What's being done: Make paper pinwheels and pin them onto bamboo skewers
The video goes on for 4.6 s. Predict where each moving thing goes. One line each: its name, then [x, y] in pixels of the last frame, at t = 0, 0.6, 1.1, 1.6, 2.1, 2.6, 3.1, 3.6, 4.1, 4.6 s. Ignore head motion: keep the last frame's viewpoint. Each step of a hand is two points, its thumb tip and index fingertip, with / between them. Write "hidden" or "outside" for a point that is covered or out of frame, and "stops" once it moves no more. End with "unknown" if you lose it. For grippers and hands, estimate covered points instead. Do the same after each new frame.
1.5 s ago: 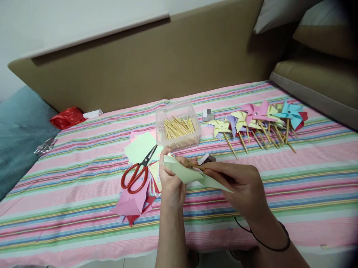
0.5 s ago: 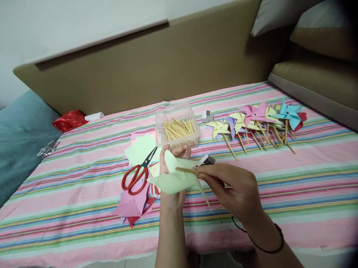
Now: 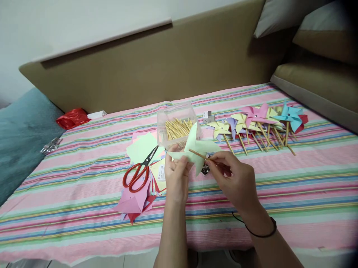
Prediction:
light green paper pinwheel on a bamboo skewer: [194, 151] [191, 154] [191, 156] [190, 155] [190, 155] [189, 155] [171, 155] [185, 144] [186, 152] [186, 153]
left hand: [180, 153]/[177, 146] [190, 153]/[175, 150] [190, 152]/[174, 151] [185, 151]/[173, 151] [189, 154]/[171, 151] [189, 154]/[169, 152] [166, 150]/[155, 154] [165, 150]/[159, 149] [176, 152]/[174, 151] [175, 153]/[174, 152]
right hand: [208, 163]/[210, 163] [206, 164]/[207, 167] [205, 163]/[207, 167] [204, 163]/[206, 168] [204, 164]/[205, 167] [203, 164]/[204, 169] [208, 165]/[205, 166] [213, 167]/[209, 168] [217, 166]/[213, 167] [219, 165]/[215, 165]

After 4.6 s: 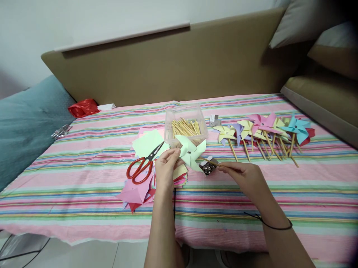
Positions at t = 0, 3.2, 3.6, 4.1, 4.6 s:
light green paper pinwheel on a bamboo skewer: [190, 153] [286, 122] stops

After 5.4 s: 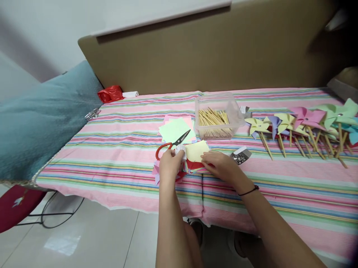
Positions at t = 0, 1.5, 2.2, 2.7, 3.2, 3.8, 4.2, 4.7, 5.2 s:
yellow paper square with diagonal cuts: [197, 152] [247, 143] [251, 149] [244, 146] [249, 147] [249, 147] [245, 144] [244, 145] [241, 158]
small white labelled box: [180, 151] [195, 151] [200, 149] stops
left hand: [182, 151]/[180, 156] [217, 133]/[221, 138] [248, 153]/[233, 141] [243, 145]/[230, 136] [249, 147]/[237, 139] [248, 145]/[237, 139] [247, 144]/[232, 137] [248, 143]/[236, 137] [240, 143]/[229, 140]
right hand: [204, 162]/[202, 166] [257, 148]/[258, 154] [268, 148]/[267, 154] [262, 154]/[255, 143] [257, 147]/[257, 151] [251, 148]/[254, 150] [251, 145]/[259, 135] [251, 143]/[260, 133] [243, 155]/[248, 137]

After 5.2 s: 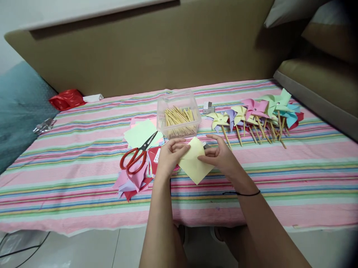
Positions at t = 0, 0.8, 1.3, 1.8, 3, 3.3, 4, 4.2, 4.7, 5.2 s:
yellow paper square with diagonal cuts: [195, 160] [202, 159] [197, 160] [199, 159] [198, 152] [198, 152] [202, 148] [204, 148] stops
left hand: [192, 146]/[187, 142] [201, 154]/[196, 149] [200, 154]/[192, 150] [200, 154]/[192, 146] [201, 146]/[186, 135] [201, 146]/[186, 135] [195, 142]/[184, 136] [193, 143]/[181, 135] [201, 145]/[192, 140] [186, 134]/[190, 139]
right hand: [198, 156]/[206, 137] [201, 155]/[208, 136] [199, 156]/[207, 137] [199, 154]/[207, 137] [202, 146]/[214, 132] [202, 148]/[214, 133] [207, 144]/[219, 133] stops

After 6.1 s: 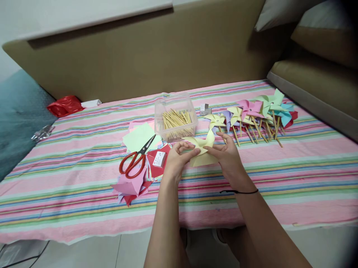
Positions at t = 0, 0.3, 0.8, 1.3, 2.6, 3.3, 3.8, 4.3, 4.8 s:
yellow paper square with diagonal cuts: [202, 149] [202, 150] [201, 151] [200, 152] [185, 141] [194, 139] stops
left hand: [201, 149]/[190, 148] [203, 151]/[189, 147] [203, 150]/[186, 143] [202, 150]/[184, 143] [180, 141]/[165, 140] [194, 141]/[174, 141] stops
right hand: [204, 146]/[216, 133] [202, 148]/[214, 134] [202, 148]/[213, 135] [201, 148]/[212, 135] [200, 153]/[197, 146] [197, 145]/[200, 144] [200, 144]/[202, 144] [200, 143]/[203, 143] [198, 144]/[208, 143]

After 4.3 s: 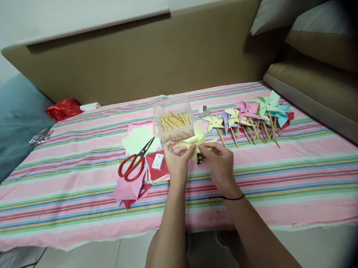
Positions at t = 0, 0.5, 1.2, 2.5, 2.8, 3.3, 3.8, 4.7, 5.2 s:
yellow paper square with diagonal cuts: [196, 141] [194, 142] [197, 143] [188, 152] [171, 147] [175, 148] [177, 148] [184, 146] [182, 146]
left hand: [196, 143]/[175, 144] [194, 144]/[174, 143] [198, 144]/[180, 142] [186, 151]/[169, 144] [169, 148]/[152, 144] [174, 148]/[157, 145] [174, 148]/[158, 145] [182, 147]/[163, 143] [180, 146]/[162, 144]
right hand: [198, 145]/[201, 145] [197, 146]/[207, 145] [199, 145]/[214, 135] [206, 145]/[213, 134] [203, 154]/[202, 158] [202, 155]/[199, 160] [203, 151]/[201, 157] [214, 144]/[218, 140] [220, 140]/[221, 146]

